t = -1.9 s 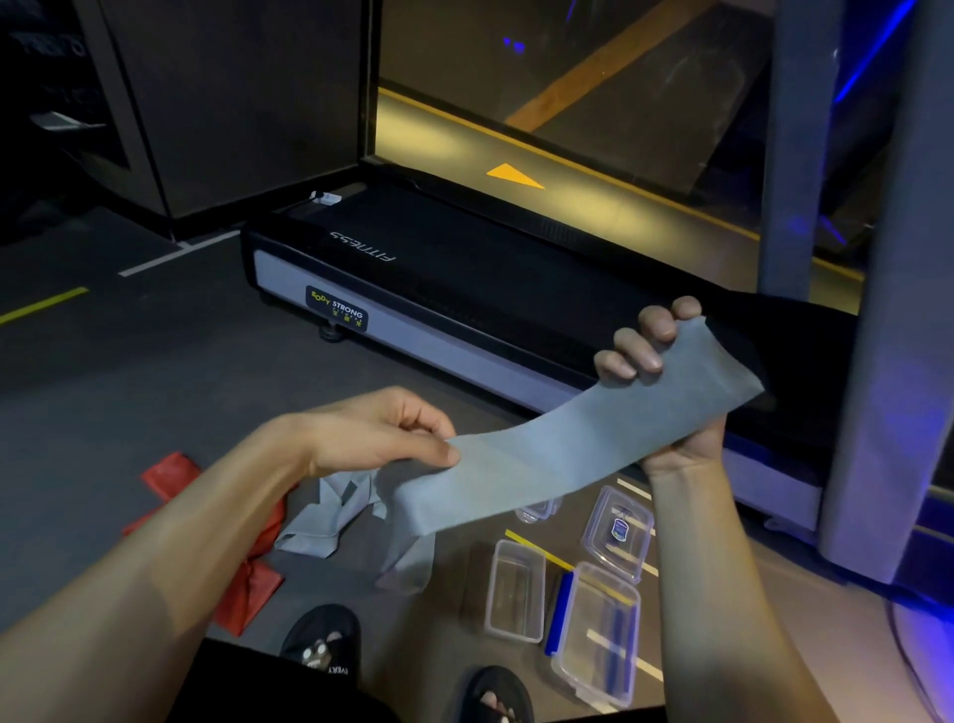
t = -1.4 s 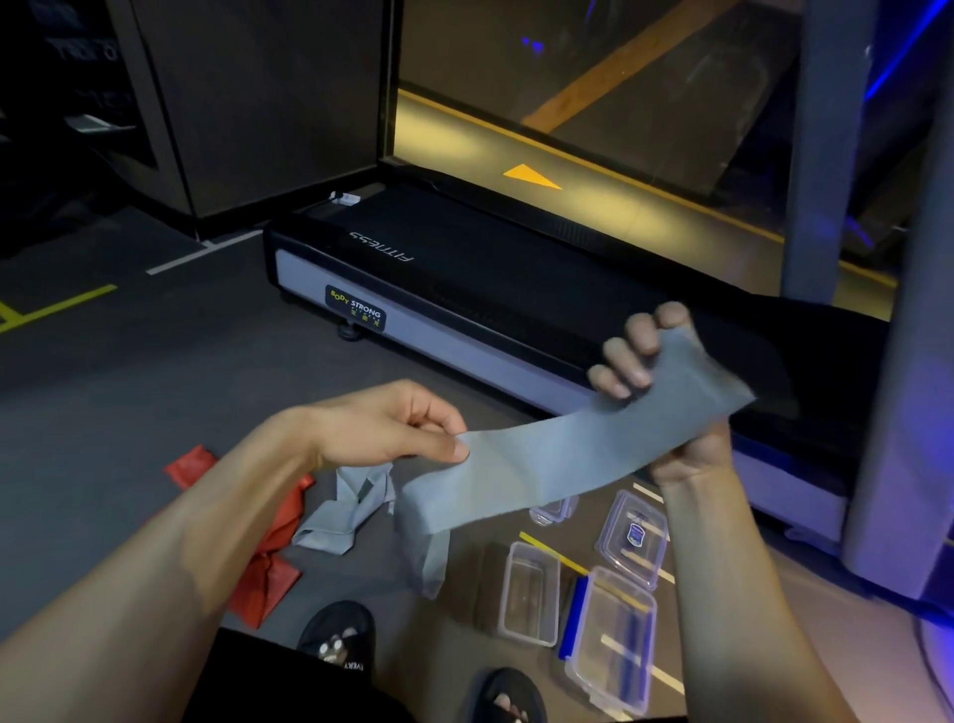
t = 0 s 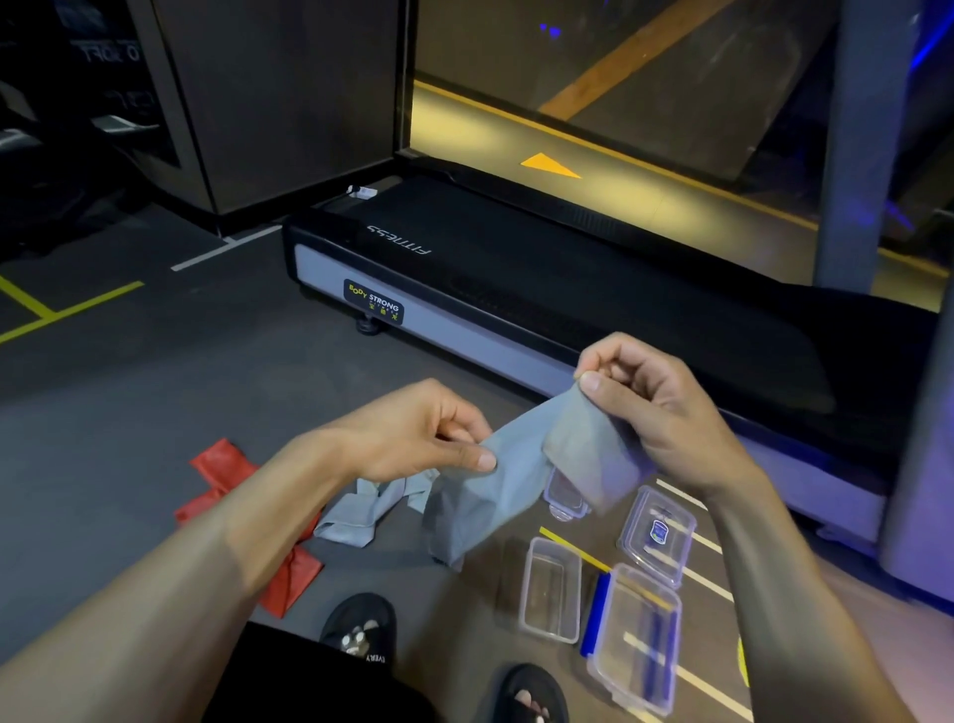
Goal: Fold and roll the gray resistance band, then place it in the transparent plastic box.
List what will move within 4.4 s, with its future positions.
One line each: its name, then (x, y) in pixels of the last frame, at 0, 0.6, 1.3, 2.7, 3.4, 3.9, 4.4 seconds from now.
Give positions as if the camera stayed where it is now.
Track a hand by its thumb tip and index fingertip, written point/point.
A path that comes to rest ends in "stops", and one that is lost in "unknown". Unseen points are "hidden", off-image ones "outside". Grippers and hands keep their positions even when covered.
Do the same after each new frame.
gray resistance band: (519, 465) (516, 426) (475, 485) (528, 467) (561, 458) (573, 451) (584, 450)
left hand: (506, 460)/(494, 462) (486, 447)/(474, 456) (489, 438)/(482, 454) (504, 466)/(495, 465) (516, 439)/(522, 428) (525, 476)/(547, 426) (526, 481)/(545, 432)
right hand: (578, 378)/(577, 390) (654, 347)/(645, 350) (533, 395)/(535, 393) (590, 384)/(588, 388) (639, 343)/(634, 349) (636, 334)/(621, 336) (650, 324)/(639, 326)

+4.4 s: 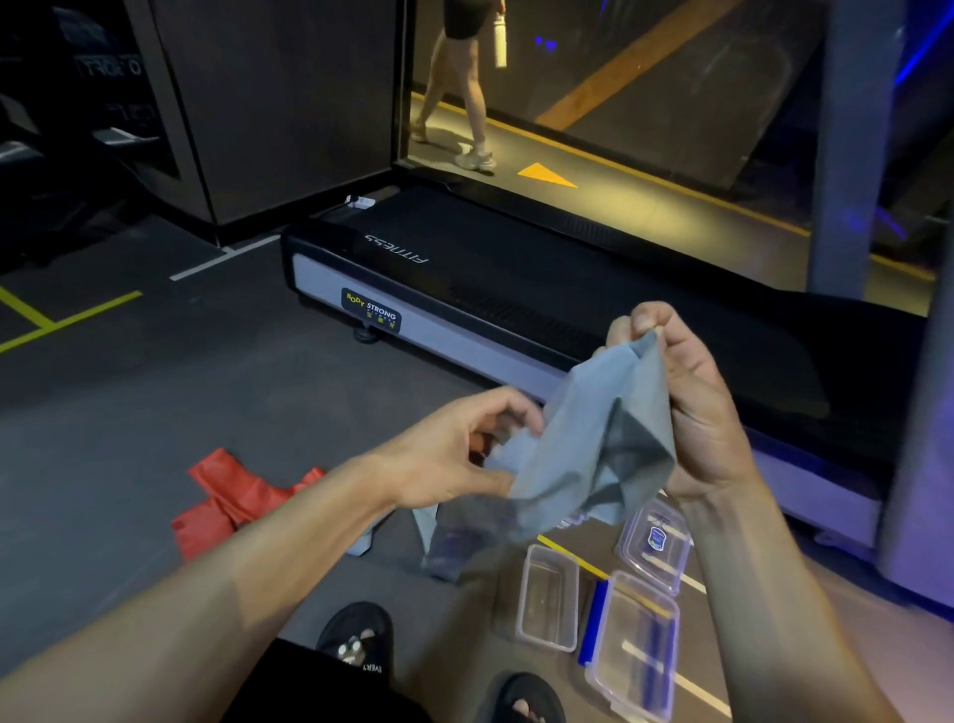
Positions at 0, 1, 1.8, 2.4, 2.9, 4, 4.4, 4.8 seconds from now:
gray resistance band: (574, 455) (589, 454) (595, 450) (592, 449) (591, 449) (587, 451) (588, 451) (566, 458)
left hand: (519, 486)/(537, 438) (509, 506)/(520, 488) (535, 462)/(534, 461) (527, 438)/(515, 420) (524, 436)/(526, 439) (529, 464)/(520, 461) (530, 454)/(515, 462) (514, 452)/(499, 471)
right hand: (636, 330)/(626, 332) (660, 322)/(651, 328) (692, 330)/(689, 336) (687, 348)/(695, 347) (687, 337)/(694, 343) (678, 341)/(680, 342) (674, 351)/(678, 348) (667, 363)/(662, 370)

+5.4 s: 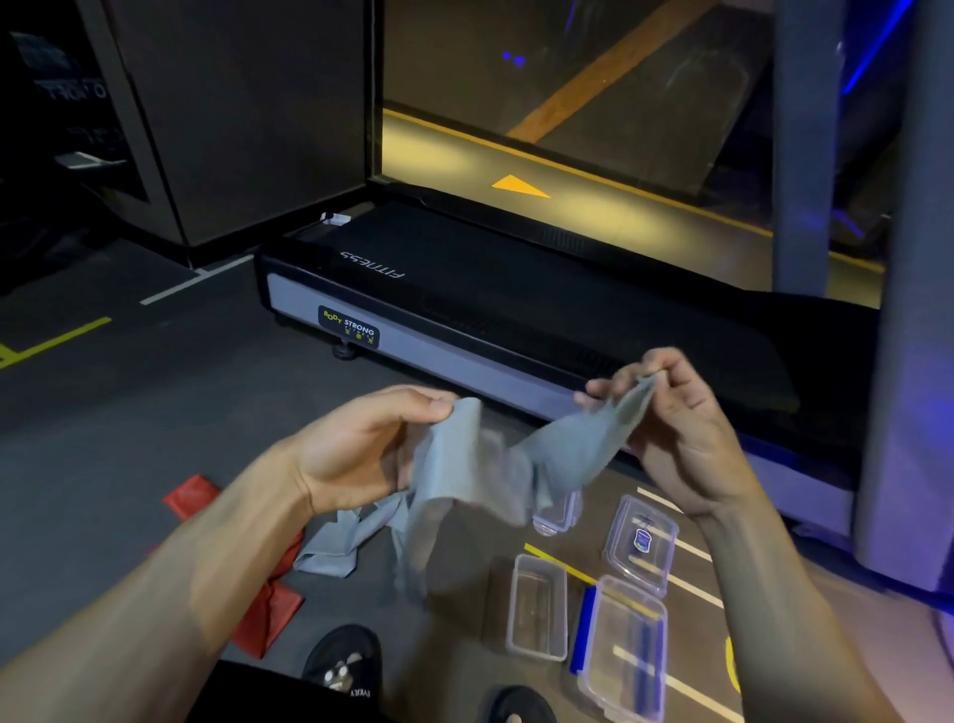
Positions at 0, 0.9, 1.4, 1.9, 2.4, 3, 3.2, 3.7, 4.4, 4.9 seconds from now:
gray resistance band: (499, 470) (448, 505) (472, 501) (502, 485) (511, 480) (542, 457) (550, 464) (568, 459) (565, 454) (566, 437)
left hand: (458, 419)/(468, 439) (481, 436)/(456, 471) (479, 479)/(458, 489) (479, 475)/(473, 487) (490, 451)/(490, 447) (508, 525)/(535, 415) (503, 489)/(510, 471) (471, 498)/(500, 482) (468, 515)/(493, 502) (468, 558)/(507, 487)
right hand: (646, 371)/(638, 370) (483, 431)/(477, 428) (520, 416)/(517, 421) (559, 386)/(560, 389) (573, 373)/(567, 377) (594, 353)/(583, 356) (611, 344)/(601, 346) (622, 334)/(622, 341) (632, 331)/(625, 327) (637, 322)/(637, 324)

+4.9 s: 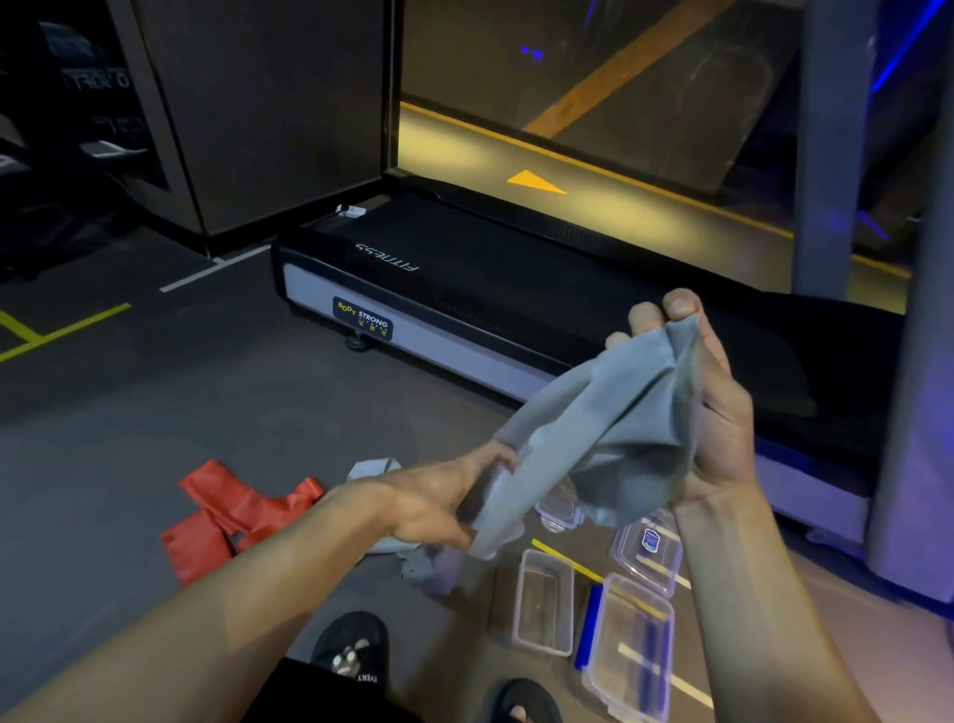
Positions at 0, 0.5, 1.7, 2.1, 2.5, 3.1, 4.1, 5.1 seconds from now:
gray resistance band: (584, 432) (598, 440) (567, 439) (565, 440) (561, 447) (518, 449) (474, 513) (554, 470)
left hand: (480, 550)/(521, 480) (523, 490)/(507, 500) (493, 466)/(495, 439) (493, 468)/(481, 469) (495, 468)/(480, 479) (440, 452)/(450, 450) (486, 469)/(500, 480) (493, 457)/(488, 496)
right hand: (663, 317)/(662, 319) (692, 325)/(688, 339) (679, 347)/(673, 346) (679, 345)/(673, 343) (678, 346)/(673, 347) (640, 373)/(632, 379) (511, 408)/(507, 405) (607, 350)/(606, 359)

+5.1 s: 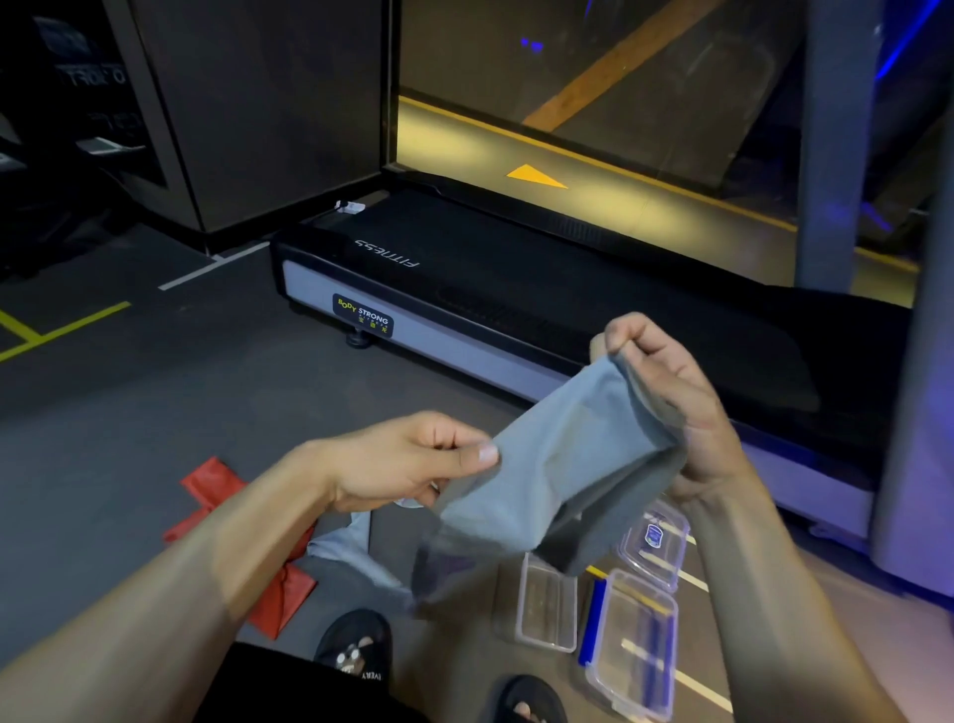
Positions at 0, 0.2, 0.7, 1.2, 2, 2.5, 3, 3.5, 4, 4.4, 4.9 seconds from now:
gray resistance band: (559, 470) (567, 470) (566, 468) (566, 468) (585, 455) (590, 452) (599, 451) (610, 449) (610, 441) (598, 432) (591, 424)
left hand: (497, 456)/(491, 496) (495, 442)/(499, 486) (503, 449)/(513, 445) (501, 450)/(516, 443) (509, 493)/(533, 447) (496, 526)/(531, 449) (473, 492)/(512, 484) (510, 458)/(510, 455) (511, 451)/(511, 450) (505, 443)/(505, 450) (503, 440)/(498, 453)
right hand: (612, 346)/(611, 356) (627, 347)/(616, 352) (621, 337)/(609, 343) (614, 338)/(605, 346) (638, 322)/(637, 327) (656, 315)/(648, 321) (664, 319)/(664, 327) (738, 360)/(696, 352) (705, 314)/(695, 328) (709, 321)/(696, 327) (719, 329)/(701, 334)

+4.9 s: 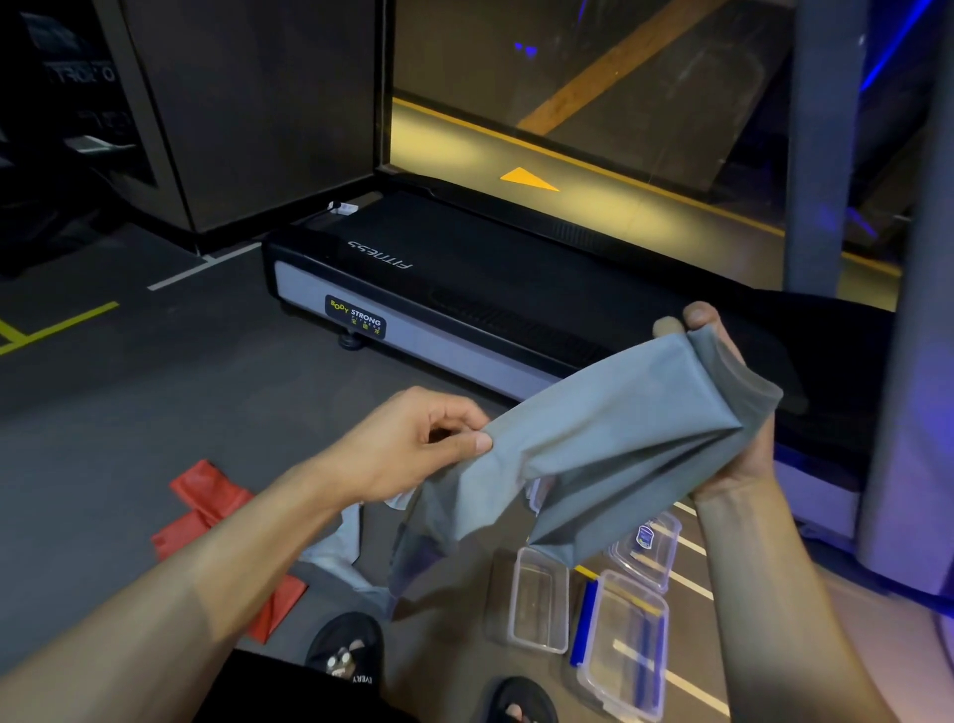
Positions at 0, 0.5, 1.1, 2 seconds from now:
gray resistance band: (581, 425) (510, 450) (477, 463) (467, 502)
left hand: (494, 442)/(489, 454) (453, 442)/(453, 447) (461, 419)/(480, 433) (491, 441)/(494, 452)
right hand: (706, 331)/(689, 336) (616, 395)/(610, 396) (572, 416)/(571, 419) (496, 424)/(491, 424)

